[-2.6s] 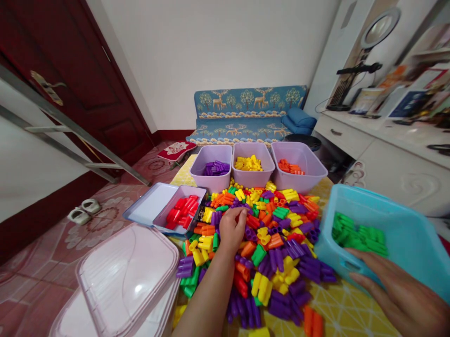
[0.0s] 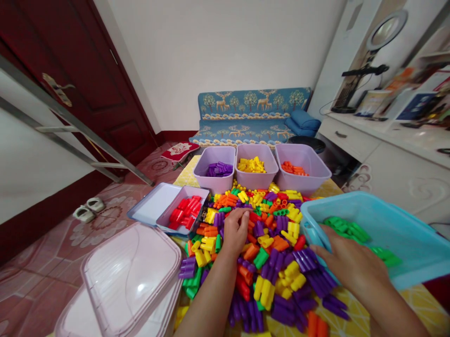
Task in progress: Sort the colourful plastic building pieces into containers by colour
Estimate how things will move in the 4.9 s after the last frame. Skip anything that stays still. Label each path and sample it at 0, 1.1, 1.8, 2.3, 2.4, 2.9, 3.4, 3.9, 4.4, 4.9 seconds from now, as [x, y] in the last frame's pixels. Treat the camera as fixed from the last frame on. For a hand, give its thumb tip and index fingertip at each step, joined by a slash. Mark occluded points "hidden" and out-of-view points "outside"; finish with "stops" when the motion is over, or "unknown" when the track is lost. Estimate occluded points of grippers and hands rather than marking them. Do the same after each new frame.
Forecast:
yellow building piece: hidden [266, 210] [261, 216] [265, 202] [260, 168] hidden hidden hidden hidden hidden
purple building piece: hidden hidden hidden [263, 231] [263, 231] [263, 231] [263, 231] [263, 231] [262, 215] [241, 206]
left hand: [247, 212]/[254, 211] [248, 213]/[254, 211] [258, 219]/[259, 216] [243, 210]/[248, 212] [243, 210]/[248, 212] [243, 210]/[249, 212] [243, 211]/[250, 213] [245, 211]/[252, 214] [255, 217]/[256, 212] [239, 210]/[234, 202]
right hand: [312, 242]/[315, 228] [266, 213]/[265, 200] [263, 219]/[261, 215] [266, 205]/[263, 198] [269, 191]/[271, 173] [261, 208]/[252, 201] [305, 203]/[291, 193] [262, 234]/[261, 215] [263, 218]/[258, 210] [259, 218]/[258, 207]

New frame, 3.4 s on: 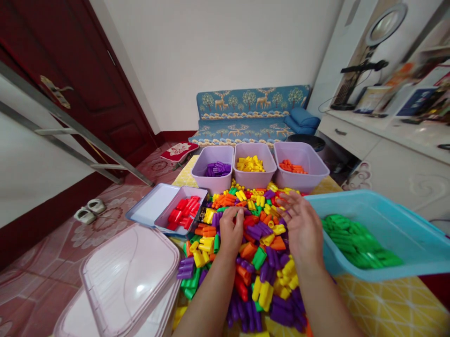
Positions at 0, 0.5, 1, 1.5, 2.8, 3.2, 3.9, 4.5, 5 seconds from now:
purple building piece: [261, 230] [261, 230] [259, 215] [238, 206] hidden hidden hidden hidden hidden
purple building piece: hidden hidden hidden hidden [254, 232] [256, 225] [257, 220] [270, 213] [276, 213]
left hand: [241, 210]/[248, 212] [243, 211]/[251, 213] [253, 217]/[254, 212] [237, 210]/[232, 202] [228, 210]/[234, 205] [243, 218]/[245, 203] [245, 223]/[251, 210] [250, 220]/[249, 203] [253, 218]/[248, 200]
right hand: [303, 202]/[289, 192] [261, 233]/[259, 214] [262, 218]/[256, 210] [257, 217]/[256, 206] [251, 241]/[246, 219] [256, 227]/[248, 212] [257, 223]/[253, 207] [258, 211]/[259, 204] [261, 210]/[264, 206]

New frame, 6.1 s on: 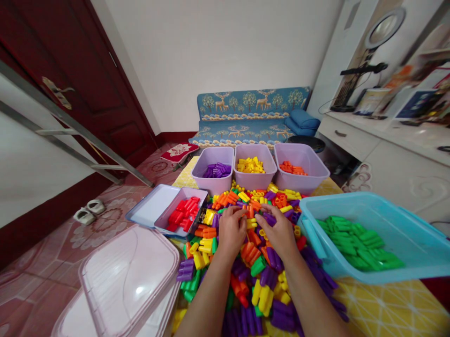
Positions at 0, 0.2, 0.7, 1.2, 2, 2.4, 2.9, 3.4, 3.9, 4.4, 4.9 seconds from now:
orange building piece: [250, 212] [248, 214] [258, 217] [296, 182] hidden hidden hidden hidden hidden hidden hidden
orange building piece: hidden hidden hidden hidden [259, 212] [273, 209] hidden hidden hidden hidden hidden
yellow building piece: hidden hidden hidden [249, 224] [249, 224] [249, 224] [249, 224] [249, 225] [240, 211] [252, 221] [264, 228]
left hand: [245, 217]/[250, 211] [246, 218]/[251, 212] [244, 217]/[247, 206] [241, 216]/[240, 199] [249, 219]/[254, 218] [242, 215]/[247, 214] [241, 217]/[248, 214] [248, 233]/[259, 219] [242, 212]/[239, 200] [249, 216]/[255, 209] [246, 212]/[251, 209]
right hand: [257, 214]/[260, 206] [251, 221]/[251, 213] [262, 219]/[263, 212] [277, 202]/[286, 185] [255, 217]/[255, 202] [272, 209]/[270, 202] [264, 215]/[262, 206] [266, 221]/[260, 209] [261, 217]/[259, 208] [254, 223]/[251, 216] [265, 220]/[259, 216]

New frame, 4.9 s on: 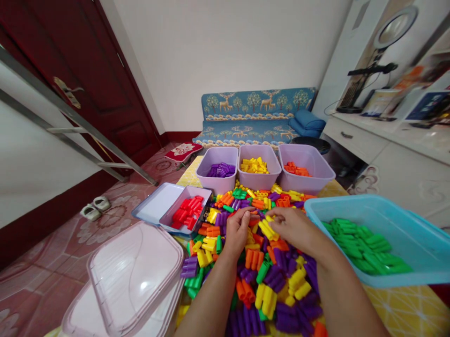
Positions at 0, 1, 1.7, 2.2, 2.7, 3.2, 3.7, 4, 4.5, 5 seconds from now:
orange building piece: hidden hidden hidden hidden hidden hidden [261, 217] [262, 216] [266, 225] [261, 221]
orange building piece: [227, 200] [227, 200] [227, 200] [227, 198] [245, 214] [248, 209] [246, 209] [247, 210] [248, 211] [253, 212]
left hand: [249, 212]/[254, 209] [249, 222]/[253, 215] [245, 223]/[253, 213] [234, 206]/[233, 193] [242, 219]/[249, 209] [245, 212]/[246, 207] [241, 210]/[244, 203] [241, 210]/[244, 203] [243, 211]/[246, 204] [257, 220]/[253, 207]
right hand: [269, 220]/[262, 216] [265, 220]/[259, 214] [258, 229]/[254, 215] [251, 233]/[249, 217] [253, 231]/[250, 215] [258, 224]/[255, 223] [267, 217]/[263, 213] [266, 217]/[263, 210] [269, 223]/[265, 218] [264, 218]/[262, 212]

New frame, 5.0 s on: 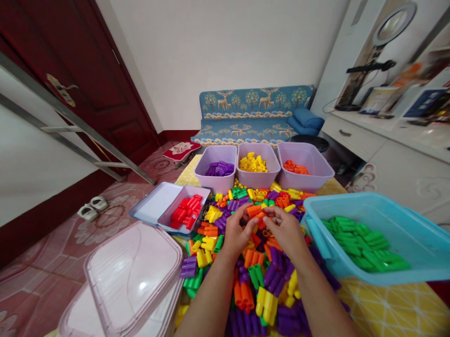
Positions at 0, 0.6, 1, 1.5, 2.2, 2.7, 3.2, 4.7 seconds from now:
orange building piece: [261, 220] [293, 171] hidden hidden hidden hidden hidden hidden
orange building piece: [253, 211] [247, 208] [250, 211] [264, 213] hidden hidden hidden hidden
left hand: [256, 218]/[252, 206] [248, 212]/[247, 208] [246, 212]/[247, 202] [240, 211]/[244, 205] [249, 222]/[248, 200] [253, 224]/[254, 209] [252, 228]/[259, 209] [248, 214]/[255, 212]
right hand: [264, 217]/[261, 211] [297, 199]/[302, 184] [256, 216]/[256, 207] [268, 216]/[266, 208] [260, 222]/[258, 201] [260, 222]/[253, 208] [264, 227]/[256, 208] [262, 213]/[259, 209]

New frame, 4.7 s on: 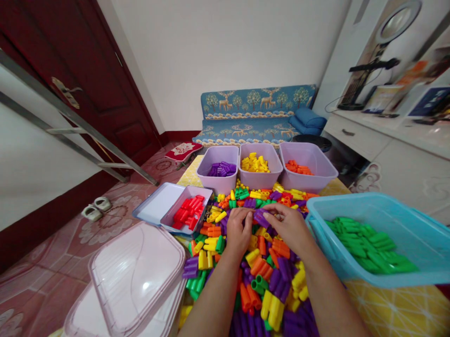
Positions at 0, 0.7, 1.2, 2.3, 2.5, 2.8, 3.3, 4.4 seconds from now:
green building piece: [242, 195] [236, 196] [256, 196] hidden hidden hidden hidden hidden
green building piece: hidden hidden [253, 210] [261, 214] [262, 214] [286, 198] hidden hidden
left hand: [250, 214]/[256, 213] [248, 217]/[254, 215] [247, 217]/[253, 214] [256, 219]/[257, 218] [256, 219]/[257, 217] [252, 217]/[256, 214] [254, 227]/[260, 215] [255, 215]/[256, 213]
right hand: [264, 214]/[261, 209] [243, 196]/[231, 190] [255, 202]/[251, 197] [333, 197]/[311, 192] [262, 220]/[261, 208] [284, 204]/[282, 201] [273, 224]/[267, 216] [261, 216]/[258, 208]

